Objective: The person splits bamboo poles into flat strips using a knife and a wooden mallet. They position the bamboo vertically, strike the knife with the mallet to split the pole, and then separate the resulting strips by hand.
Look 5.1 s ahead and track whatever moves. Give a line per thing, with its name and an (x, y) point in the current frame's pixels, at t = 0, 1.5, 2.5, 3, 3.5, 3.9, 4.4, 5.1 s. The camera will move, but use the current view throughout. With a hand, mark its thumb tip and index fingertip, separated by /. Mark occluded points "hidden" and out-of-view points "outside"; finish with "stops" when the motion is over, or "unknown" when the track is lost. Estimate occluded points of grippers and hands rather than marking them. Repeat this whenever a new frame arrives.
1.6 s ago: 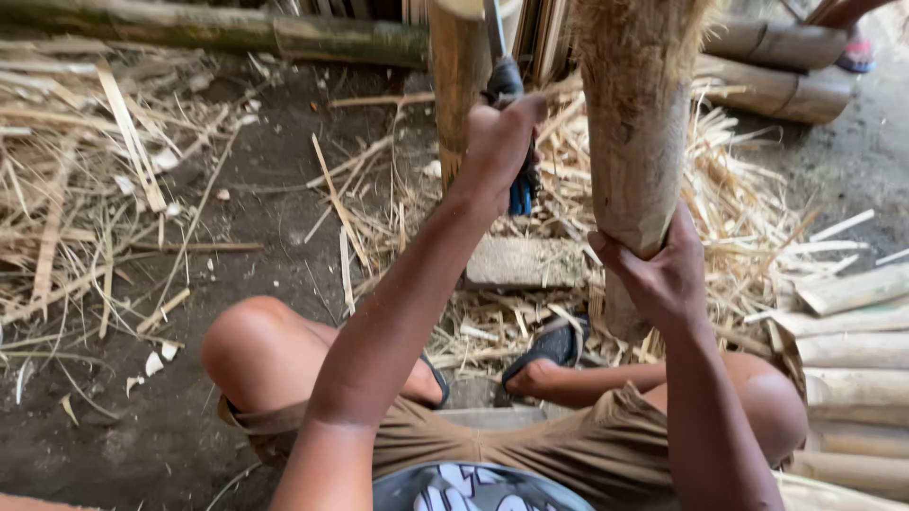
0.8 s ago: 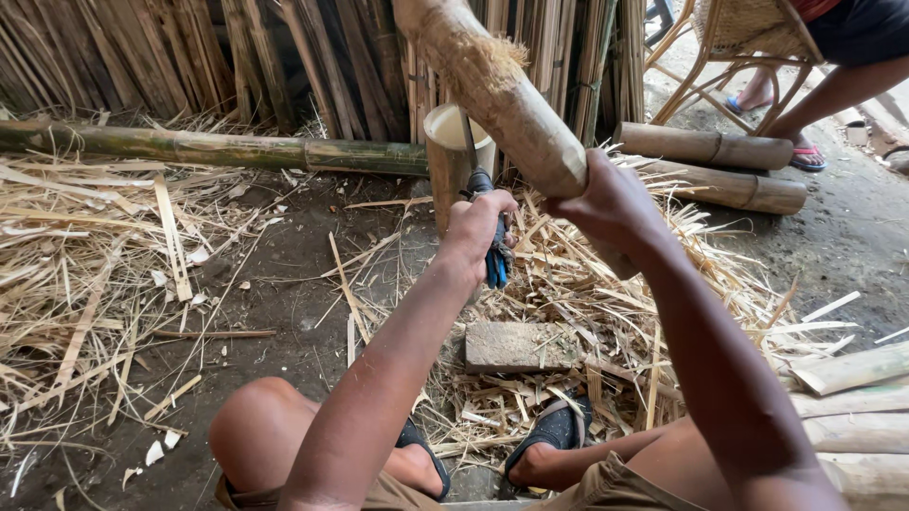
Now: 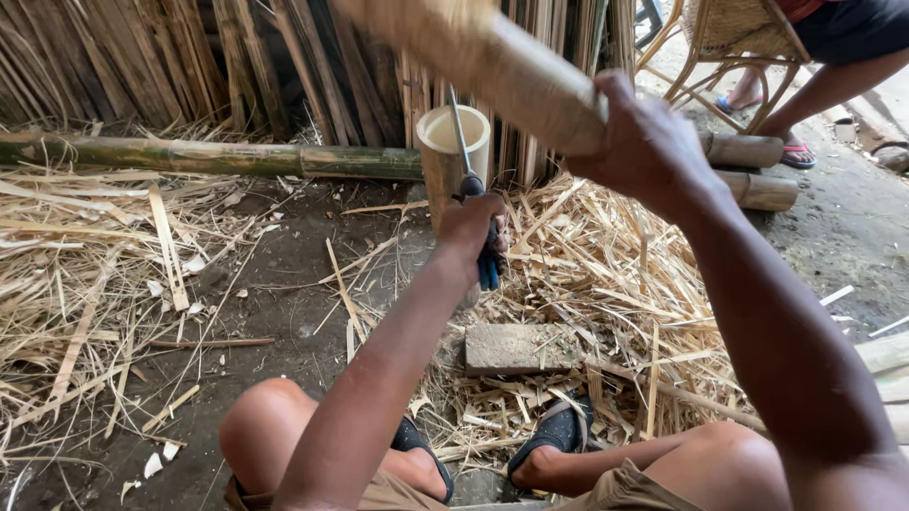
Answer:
knife with black and blue handle: (469, 177) (544, 157) (496, 196) (438, 202) (432, 207) (435, 206) (440, 207) (437, 222)
wooden club mallet: (511, 74) (659, 108) (606, 160) (614, 148) (573, 153) (698, 131) (612, 152) (557, 170)
tan bamboo section: (447, 177) (548, 205) (525, 210) (491, 190) (488, 192) stops
left hand: (502, 209)/(499, 211) (526, 195)/(511, 203) (485, 225)/(472, 226) (434, 237)/(422, 238) (426, 239)/(411, 245) (431, 236)/(414, 244) (423, 242)/(415, 245) (423, 255)/(415, 253)
right hand: (576, 162)/(603, 89) (640, 179)/(700, 97) (597, 241)/(647, 151) (630, 218)/(660, 135) (604, 214)/(619, 140) (633, 170)/(683, 88) (577, 203)/(639, 137) (543, 229)/(582, 140)

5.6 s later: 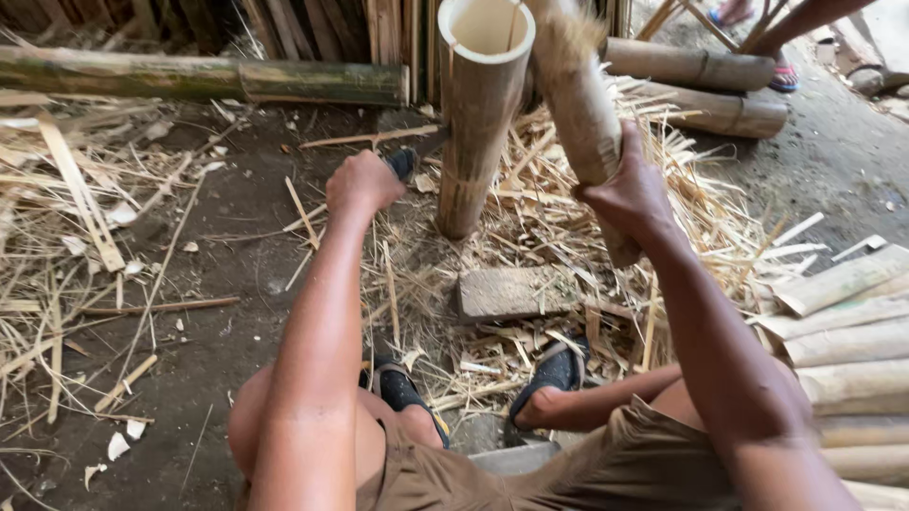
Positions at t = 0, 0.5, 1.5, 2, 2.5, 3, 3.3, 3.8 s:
knife with black and blue handle: (413, 155) (404, 163) (399, 175) (400, 165) (406, 174) (397, 180) (392, 169) (391, 159)
wooden club mallet: (585, 114) (436, 132) (643, 114) (562, 133) (632, 125) (674, 96) (574, 126) (564, 128)
tan bamboo section: (474, 125) (479, 101) (461, 131) (462, 127) (469, 141) (461, 142) (455, 133) (456, 130)
left hand: (389, 190)/(377, 180) (399, 200)/(380, 182) (382, 206)/(370, 202) (380, 202)/(368, 194) (379, 206)/(367, 202) (374, 211)/(361, 204) (370, 191)/(354, 189) (367, 190)/(353, 183)
right hand: (581, 194)/(625, 118) (504, 231)/(504, 153) (623, 188)/(680, 119) (580, 223)/(617, 160) (580, 192)/(625, 130) (609, 159)/(660, 96) (571, 197)/(608, 154) (569, 180)/(607, 146)

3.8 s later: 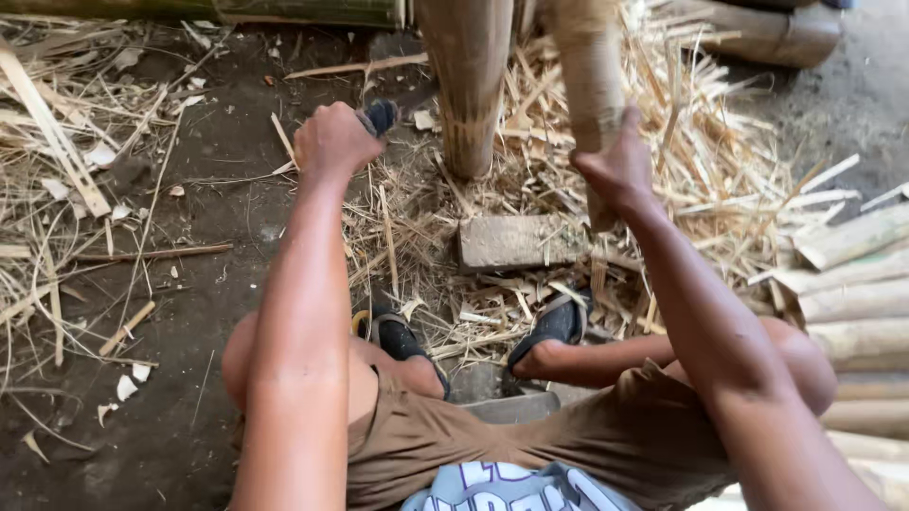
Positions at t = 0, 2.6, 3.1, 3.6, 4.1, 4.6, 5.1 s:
knife with black and blue handle: (395, 111) (542, 212) (577, 207) (603, 153) (423, 46) (318, 116) (373, 212)
wooden club mallet: (591, 78) (564, 227) stops
tan bamboo section: (467, 78) hidden (447, 100) (455, 126) (402, 107) (406, 112) (412, 100)
right hand: (592, 139)/(637, 100) (535, 247)/(540, 246) (559, 240)/(564, 247) (580, 213)/(587, 183) (423, 80)/(429, 71) (428, 66)/(420, 36) (444, 54)/outside

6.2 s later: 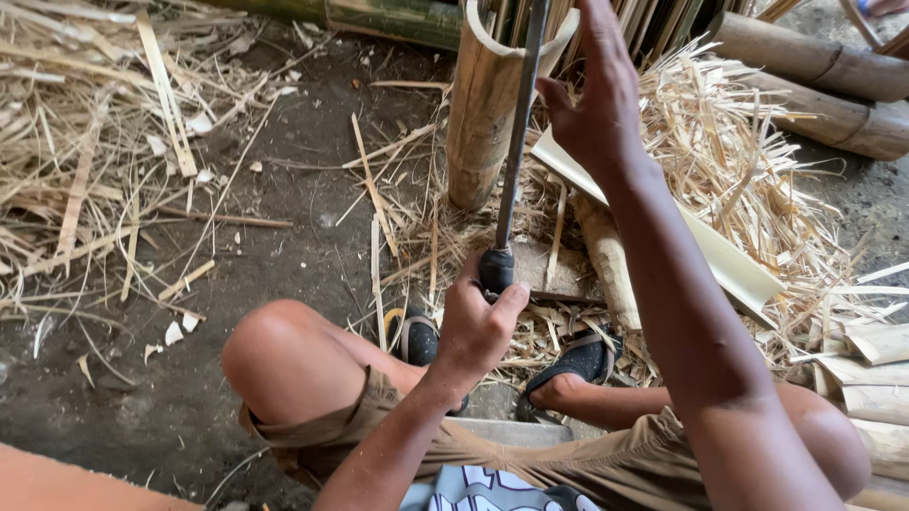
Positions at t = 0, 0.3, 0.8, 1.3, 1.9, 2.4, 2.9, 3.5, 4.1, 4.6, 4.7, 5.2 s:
knife with black and blue handle: (507, 206) (499, 207) (507, 210) (472, 203) (495, 169) (485, 163) (447, 163) (443, 171) (441, 191) (441, 243) (444, 258) (406, 250)
wooden club mallet: (605, 255) (605, 255) (605, 255) (578, 248) (738, 128) (621, 61) (524, 91) (644, 58) (642, 122) (505, 168) (531, 162) (498, 252)
tan bamboo section: (486, 114) (487, 111) (507, 141) (525, 133) (496, 104) (485, 86) (482, 126) (491, 102) (493, 142) (582, 132) (618, 121) (530, 160)
narrow split bamboo strip: hidden hidden hidden hidden hidden hidden hidden hidden hidden (539, 111) (585, 106) hidden
left hand: (520, 288)/(506, 283) (523, 284)/(507, 280) (539, 270)/(525, 265) (529, 259)/(515, 253) (534, 229)/(520, 234) (519, 217)/(511, 220) (462, 207)/(453, 220) (441, 208)/(431, 219) (424, 239)/(414, 245) (437, 257)/(425, 254) (442, 267)/(431, 261) (413, 279)/(404, 285)
right hand: (550, 73)/outside (583, 68)/outside (598, 186)/(599, 183) (566, 288)/(580, 289) (675, 215)/(750, 147) (633, 153)/(683, 33) (565, 199)/(575, 122) (587, 157)/(610, 93) (579, 196)/(629, 119) (547, 272)/(568, 207) (555, 273)/(585, 205) (519, 344)/(541, 297)

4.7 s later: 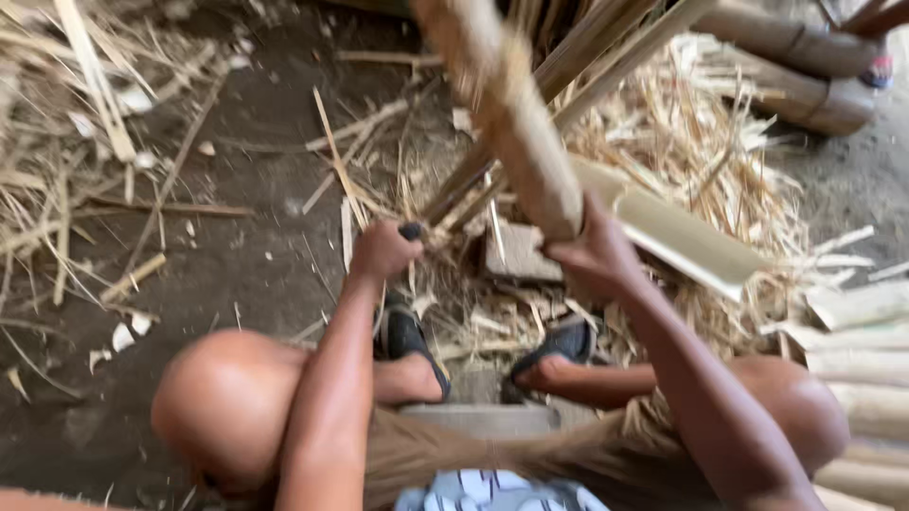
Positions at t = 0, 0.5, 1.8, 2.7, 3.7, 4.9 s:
knife with black and blue handle: (418, 229) (376, 221) (317, 230) stops
wooden club mallet: (514, 128) (478, 225) (404, 364) stops
tan bamboo section: (604, 78) (508, 123) (471, 122) (592, 225) (660, 246) outside
narrow split bamboo strip: (568, 60) hidden (445, 112) (496, 196) (622, 202) outside
left hand: (417, 242)/(404, 235) (386, 255)/(376, 261) (406, 131)/(400, 121) (477, 260)/(468, 261) (645, 284)/(626, 296) outside
right hand: (539, 248)/(570, 174) (501, 320)/(522, 269) (425, 156)/(427, 158) (589, 271)/(589, 251) (659, 286)/(674, 268) outside

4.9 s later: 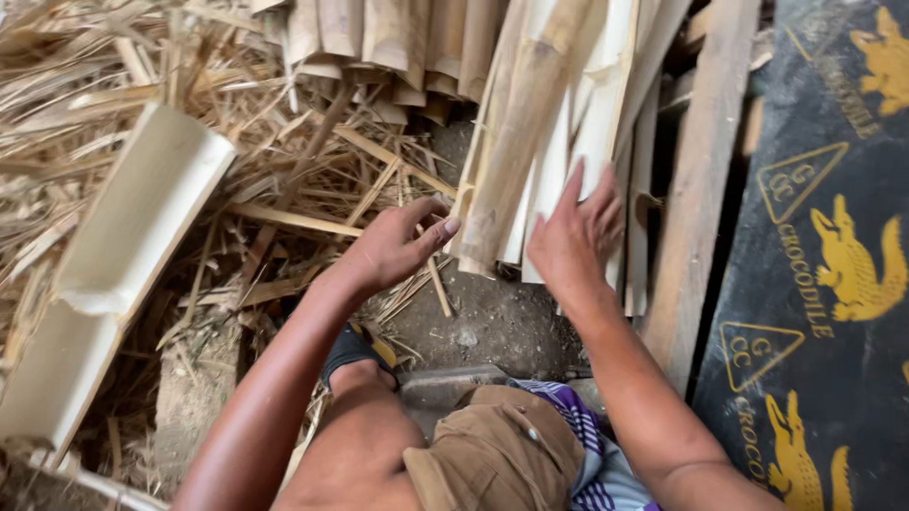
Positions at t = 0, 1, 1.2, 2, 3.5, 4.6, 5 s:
bamboo half with pale inside: (102, 277) outside outside outside outside outside outside
left hand: (451, 220)/(442, 213) outside outside outside outside outside outside
right hand: (536, 223)/(576, 169) outside outside outside outside unknown

